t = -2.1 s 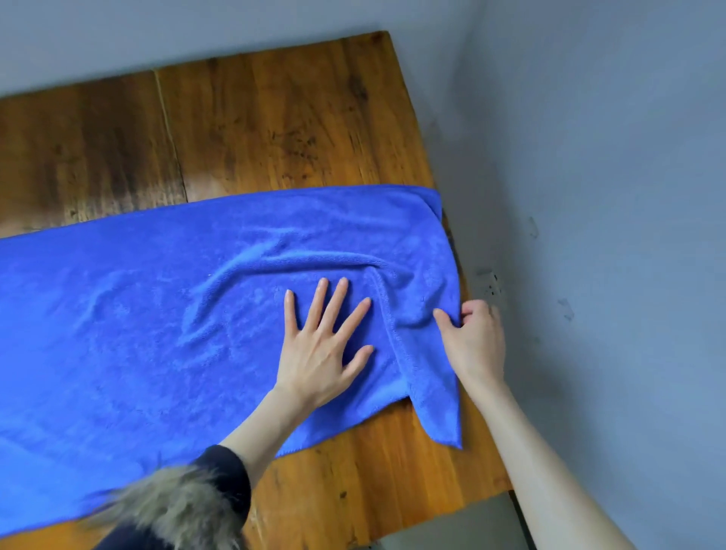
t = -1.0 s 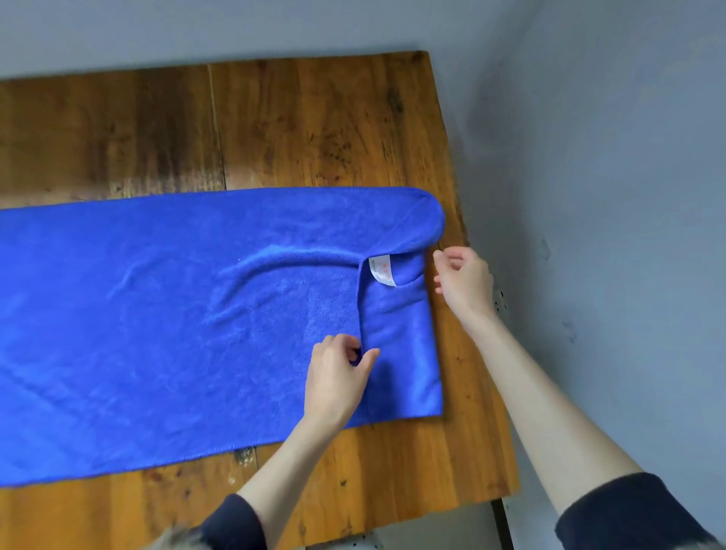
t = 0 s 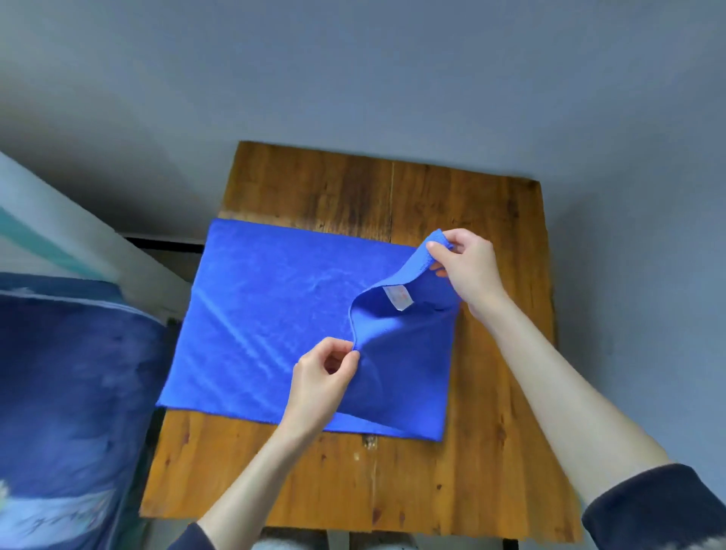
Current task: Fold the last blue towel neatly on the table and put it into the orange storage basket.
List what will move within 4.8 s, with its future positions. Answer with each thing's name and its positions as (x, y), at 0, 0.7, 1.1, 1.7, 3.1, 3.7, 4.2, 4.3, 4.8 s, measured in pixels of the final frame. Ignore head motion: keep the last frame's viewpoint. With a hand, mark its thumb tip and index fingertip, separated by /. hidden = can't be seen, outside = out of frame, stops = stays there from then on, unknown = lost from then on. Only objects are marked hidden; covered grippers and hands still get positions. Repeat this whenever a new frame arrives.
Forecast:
blue towel with white tag: (318, 329) (268, 331) (283, 326) (354, 331) (386, 398) (386, 398) (396, 379) (398, 361) (422, 148)
left hand: (356, 352)/(359, 358) (179, 359)/(174, 335) (261, 384)/(263, 355) (329, 362)/(324, 337) (307, 288)/(303, 280) (302, 284)/(301, 281) (296, 268)/(301, 274) (288, 253)/(296, 257) (189, 16)/(203, 13)
right hand: (429, 240)/(427, 240) (276, 266)/(288, 251) (335, 336)/(338, 294) (394, 387)/(416, 356) (468, 294)/(468, 297) (467, 297)/(477, 294) (489, 282)/(491, 280) (503, 270)/(503, 265) (678, 82)/(685, 86)

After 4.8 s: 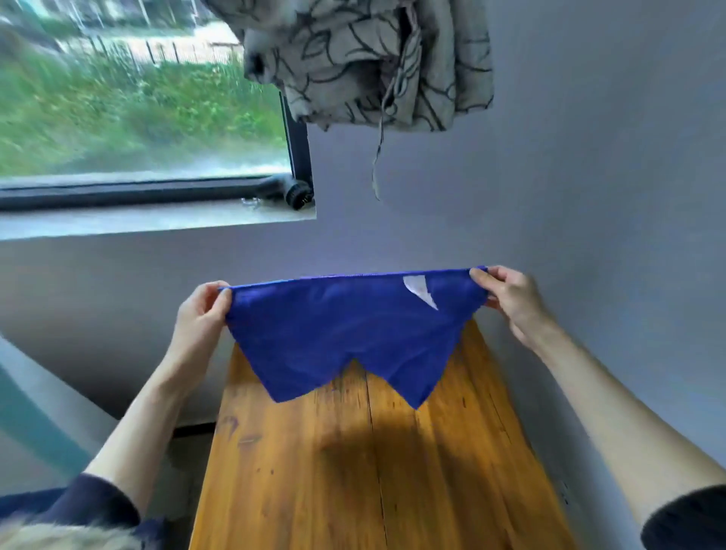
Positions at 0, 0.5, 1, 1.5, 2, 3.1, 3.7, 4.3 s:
blue towel with white tag: (355, 327) (325, 321) (304, 330) (312, 338) (325, 350) (359, 497) (355, 476) (357, 474)
left hand: (227, 291)/(235, 290) (175, 242)/(183, 240) (150, 245)/(163, 244) (157, 268)/(169, 264) (198, 286)/(211, 287) (253, 490)/(259, 491) (266, 436)/(270, 438) (291, 455)/(290, 433)
right hand: (470, 271)/(470, 275) (465, 223)/(461, 231) (441, 230)/(441, 239) (443, 243)/(439, 254) (435, 266)/(434, 270) (455, 464)/(453, 471) (433, 416)/(431, 423) (421, 426)/(422, 417)

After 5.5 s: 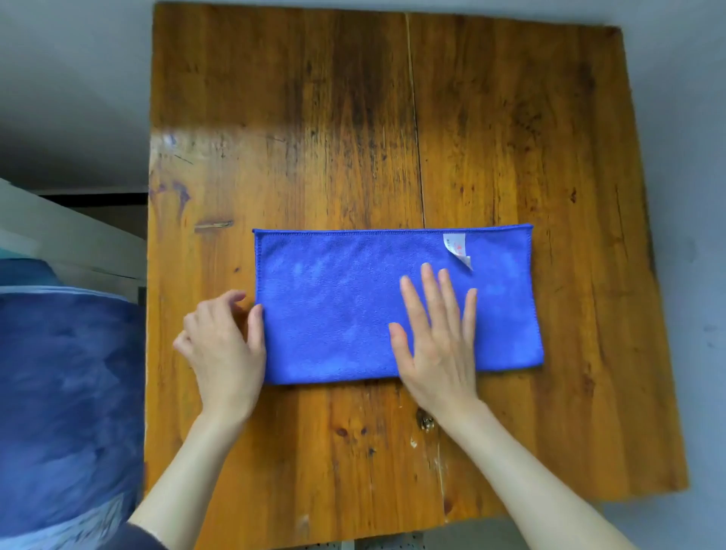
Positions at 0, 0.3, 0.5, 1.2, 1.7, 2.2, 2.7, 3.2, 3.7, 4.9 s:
blue towel with white tag: (395, 304) (398, 305) (396, 302) (379, 281) (430, 272) (435, 277) (431, 277) (431, 278) (429, 279) (422, 280)
left hand: (254, 308)/(243, 299) (270, 312)/(254, 309) (262, 304)/(257, 305) (264, 253)/(267, 233) (458, 263)/(450, 241) (492, 281)/(482, 262) (426, 302)/(404, 258) (423, 256)/(421, 222) (427, 263)/(422, 221) (377, 275)/(359, 252)
right hand: (395, 321)/(407, 277) (355, 336)/(365, 294) (351, 333)/(362, 289) (396, 340)/(404, 296) (500, 325)/(483, 314) (503, 315)/(484, 328) (485, 309)/(487, 320) (451, 259)/(461, 220) (453, 254)/(464, 214) (473, 268)/(485, 272)

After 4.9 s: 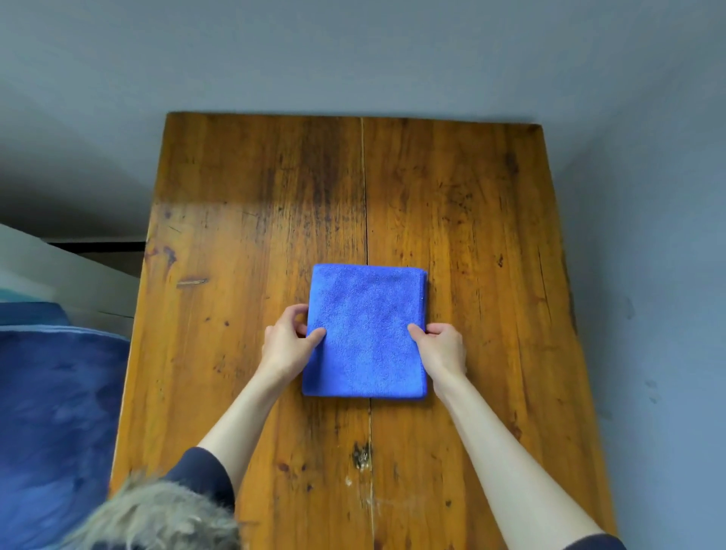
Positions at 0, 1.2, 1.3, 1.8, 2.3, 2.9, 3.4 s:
blue towel with white tag: (365, 331) (254, 507) outside outside outside outside outside
left hand: (323, 326)/(312, 305) outside/(166, 518) outside outside outside outside outside
right hand: (409, 322)/(424, 324) (309, 472)/(302, 452) (254, 510)/(241, 488) outside outside outside outside

